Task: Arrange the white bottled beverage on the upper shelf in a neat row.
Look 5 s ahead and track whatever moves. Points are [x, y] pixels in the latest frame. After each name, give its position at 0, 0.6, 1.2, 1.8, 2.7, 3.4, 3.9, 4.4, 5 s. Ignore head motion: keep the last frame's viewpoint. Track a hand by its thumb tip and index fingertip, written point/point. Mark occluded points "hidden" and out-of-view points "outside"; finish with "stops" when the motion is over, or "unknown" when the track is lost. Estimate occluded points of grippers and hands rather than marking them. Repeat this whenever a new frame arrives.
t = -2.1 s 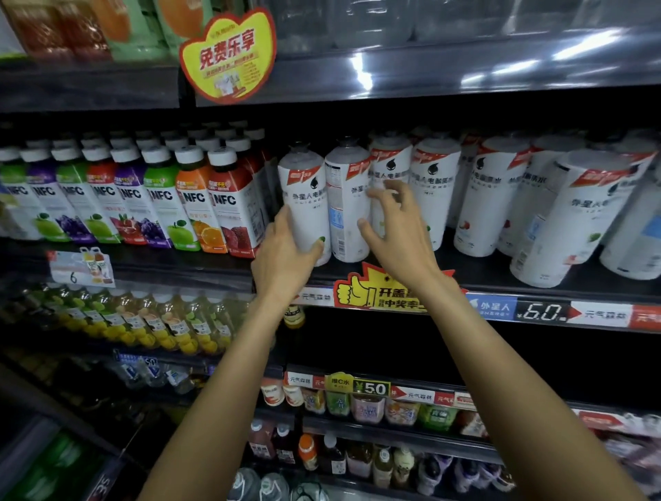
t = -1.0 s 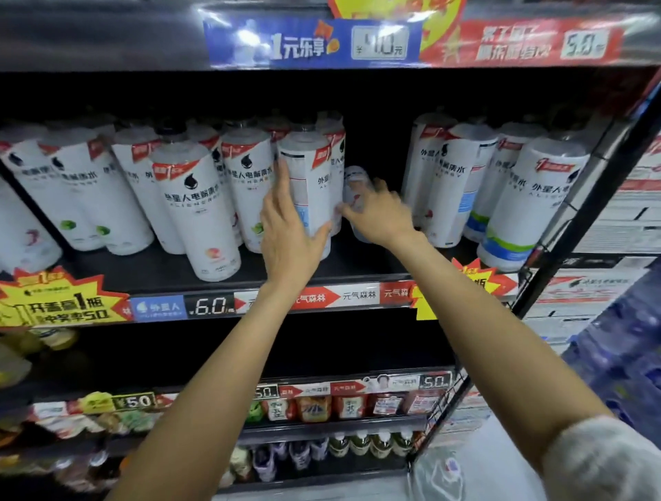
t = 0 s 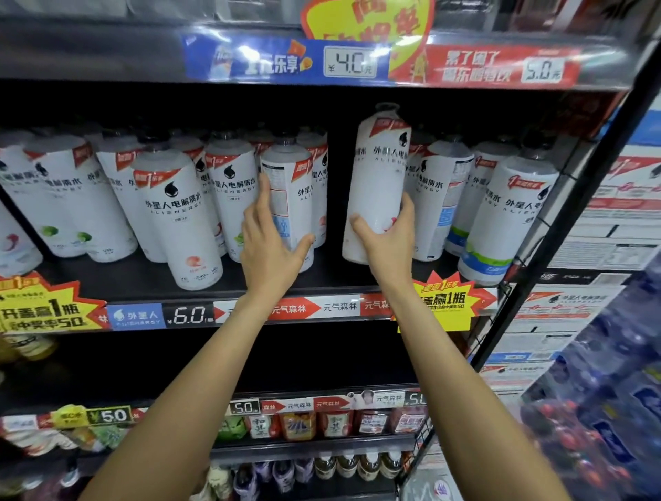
white bottle with lychee picture: [377, 186] [351, 200] [341, 199] stops
white bottle with red corner label: [416, 165] [416, 165] [416, 165] [409, 165] [406, 175] [412, 172] [440, 167] [434, 170] [432, 190]
white bottle with blue side panel: [442, 196] [442, 196] [442, 196] [442, 196] [444, 195] [442, 206] [465, 205] stops
left hand: [314, 235]/[259, 179] [314, 233]/[258, 178] [404, 227]/[389, 183] [465, 203]/[410, 152] [420, 172]/[386, 160] [420, 172]/[394, 161] [444, 177]/[435, 174] [438, 198]/[433, 193] [405, 236]/[402, 211]
right hand: [349, 212]/[390, 189] [324, 237]/[368, 202] [422, 238]/[429, 209] [487, 228]/[484, 210] [441, 196]/[496, 153] [421, 198]/[473, 207] [443, 207]/[514, 173] [451, 215]/[517, 170] [452, 239]/[473, 209]

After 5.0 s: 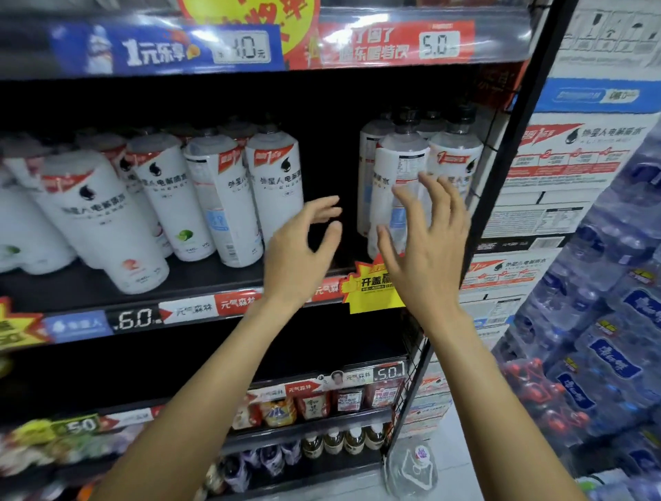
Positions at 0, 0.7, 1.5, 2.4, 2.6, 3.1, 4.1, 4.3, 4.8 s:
white bottle with lychee picture: [277, 184] [278, 191] [327, 187] [353, 187] [349, 189] stops
white bottle with blue side panel: [224, 198] [233, 186] [302, 156] [322, 152] [315, 152] [292, 160] stops
white bottle with red corner label: [240, 134] [240, 134] [240, 134] [240, 134] [240, 134] [240, 134] [251, 195] [261, 199] [271, 197]
white bottle with lime picture: [171, 196] [171, 196] [171, 196] [171, 196] [171, 196] [171, 196] [173, 182] [187, 182] [230, 181]
left hand: [338, 219]/[336, 194] [260, 218]/[198, 172] [294, 175]/[287, 160] [316, 175]/[314, 160] [320, 182]/[310, 164] [176, 234]/[168, 205] [217, 224]/[161, 177] [220, 225]/[164, 181] [242, 215]/[187, 167]
right hand: [385, 219]/[401, 187] [258, 209]/[309, 149] [320, 186]/[363, 165] [338, 191]/[379, 173] [338, 199]/[378, 176] [253, 245]/[263, 220] [238, 211]/[288, 158] [247, 212]/[301, 163] [253, 211]/[307, 168]

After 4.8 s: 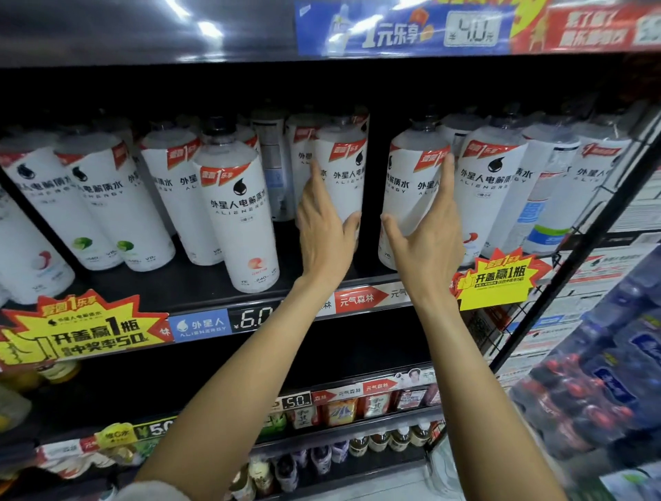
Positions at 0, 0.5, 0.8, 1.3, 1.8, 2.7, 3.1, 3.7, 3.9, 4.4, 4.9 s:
white bottle with red corner label: [413, 191] [436, 190] [438, 184] [435, 192] stops
white bottle with lime picture: [341, 176] [399, 157] [405, 150] [403, 157] [392, 175] stops
white bottle with red corner label: [347, 155] [347, 155] [347, 155] [347, 155] [347, 155] [347, 155] [347, 152] [340, 151] [326, 176] [345, 197] [369, 200]
white bottle with lime picture: [303, 155] [303, 155] [303, 155] [303, 155] [303, 155] [303, 155] [303, 155] [303, 155] [303, 155] [303, 155] [273, 166]
left hand: [357, 211]/[309, 160] [420, 177]/[380, 149] [423, 179]/[391, 153] [423, 184]/[397, 152] [274, 214]/[238, 168] [287, 221]/[298, 185] [290, 229]/[303, 190] [291, 233]/[298, 194] [290, 233]/[296, 193] [335, 197]/[326, 160] [320, 200]/[268, 171]
right hand: [385, 206]/[453, 161] [413, 201]/[472, 168] [415, 212]/[469, 171] [416, 215]/[467, 178] [311, 192]/[349, 146] [298, 198]/[308, 158] [327, 197]/[327, 163] [337, 191]/[324, 146] [319, 210]/[331, 156] [328, 228]/[377, 171] [348, 231]/[396, 177]

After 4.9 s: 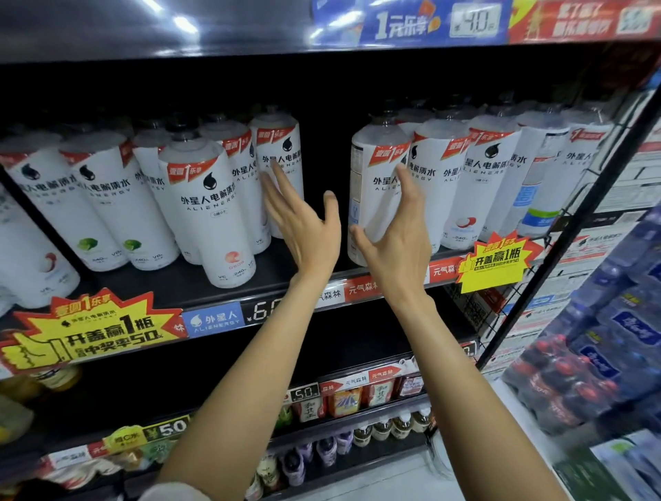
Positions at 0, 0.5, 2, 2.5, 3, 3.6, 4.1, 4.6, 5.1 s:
white bottle with lime picture: [278, 160] [294, 159] [358, 141] [347, 158] [347, 158] [347, 158] [347, 158] hidden hidden
white bottle with peach picture: [208, 207] [208, 207] [208, 207] [208, 207] [209, 204] [285, 197] [303, 195] [336, 189] [335, 194]
white bottle with red corner label: [240, 176] [240, 176] [240, 176] [240, 176] [240, 176] [225, 168] [255, 164] [299, 153] [304, 155]
left hand: [326, 191]/[273, 165] [326, 175]/[269, 163] [352, 162]/[337, 146] [336, 186]/[321, 157] [180, 214]/[170, 190] [240, 189]/[206, 166] [282, 183]/[237, 159] [314, 174]/[293, 153] [317, 169]/[311, 159]
right hand: [355, 220]/[401, 165] [355, 218]/[403, 171] [375, 212]/[420, 170] [369, 214]/[388, 181] [205, 252]/[243, 191] [262, 225]/[318, 175] [285, 223]/[339, 175] [319, 218]/[369, 182] [319, 221]/[366, 180]

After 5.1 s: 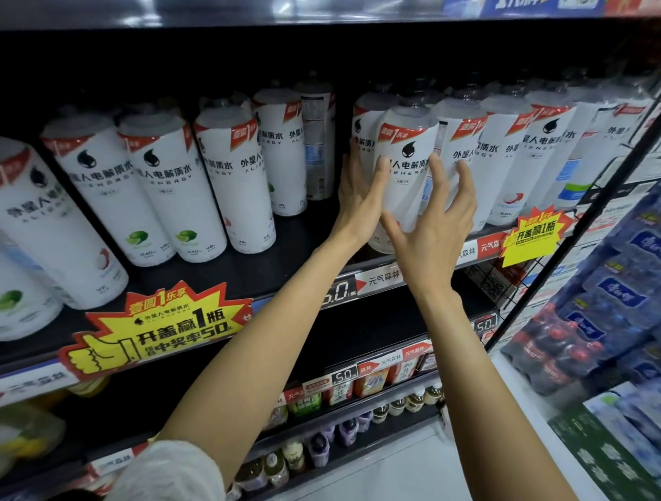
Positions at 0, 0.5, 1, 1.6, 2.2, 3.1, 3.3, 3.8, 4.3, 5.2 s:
white bottle with red corner label: [370, 134] [365, 153] [365, 153] [365, 153] [365, 153] [365, 153] [365, 153] [365, 153] hidden hidden
white bottle with blue side panel: [317, 139] [317, 139] [317, 139] [314, 123] [300, 169] [331, 182] [332, 183] [334, 183] [353, 181] [353, 185]
white bottle with red corner label: [237, 178] [237, 178] [237, 178] [237, 178] [237, 178] [238, 153] [244, 145] [287, 154] [318, 138] [307, 150]
left hand: [390, 148]/[364, 140] [281, 210]/[236, 135] [250, 206]/[224, 129] [254, 205]/[224, 124] [258, 201]/[227, 126] [277, 177]/[202, 144] [275, 185]/[214, 148] [269, 155]/[252, 150] [312, 151]/[298, 141] [268, 225]/[273, 196]
right hand: [383, 202]/[434, 158] [283, 201]/[310, 146] [268, 196]/[276, 135] [309, 163]/[298, 119] [287, 194]/[330, 120] [313, 213]/[364, 136] [309, 212]/[365, 134] [320, 206]/[376, 160] [371, 198]/[415, 155] [327, 236]/[315, 214]

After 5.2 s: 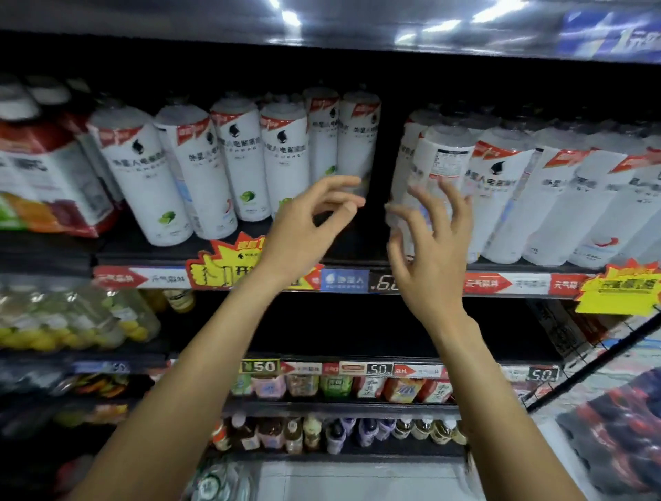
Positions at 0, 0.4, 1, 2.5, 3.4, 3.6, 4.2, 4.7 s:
white bottle with lime picture: [286, 157] [286, 157] [302, 171] [303, 166] [351, 186] [353, 187] [360, 183] [380, 188]
white bottle with lime picture: [241, 158] [241, 158] [241, 158] [263, 166] [319, 151] [314, 156] [322, 149] [361, 139]
left hand: [354, 203]/[364, 182] [189, 162]/[134, 114] [231, 156]/[215, 121] [274, 177]/[226, 119] [320, 163]/[291, 120] [320, 168]/[287, 127] [307, 152]/[298, 141] [350, 148]/[342, 131]
right hand: [398, 225]/[392, 206] [274, 179]/[307, 128] [282, 173]/[328, 118] [295, 148]/[300, 125] [329, 166]/[389, 127] [329, 168]/[390, 127] [358, 168]/[391, 131] [386, 168]/[411, 132]

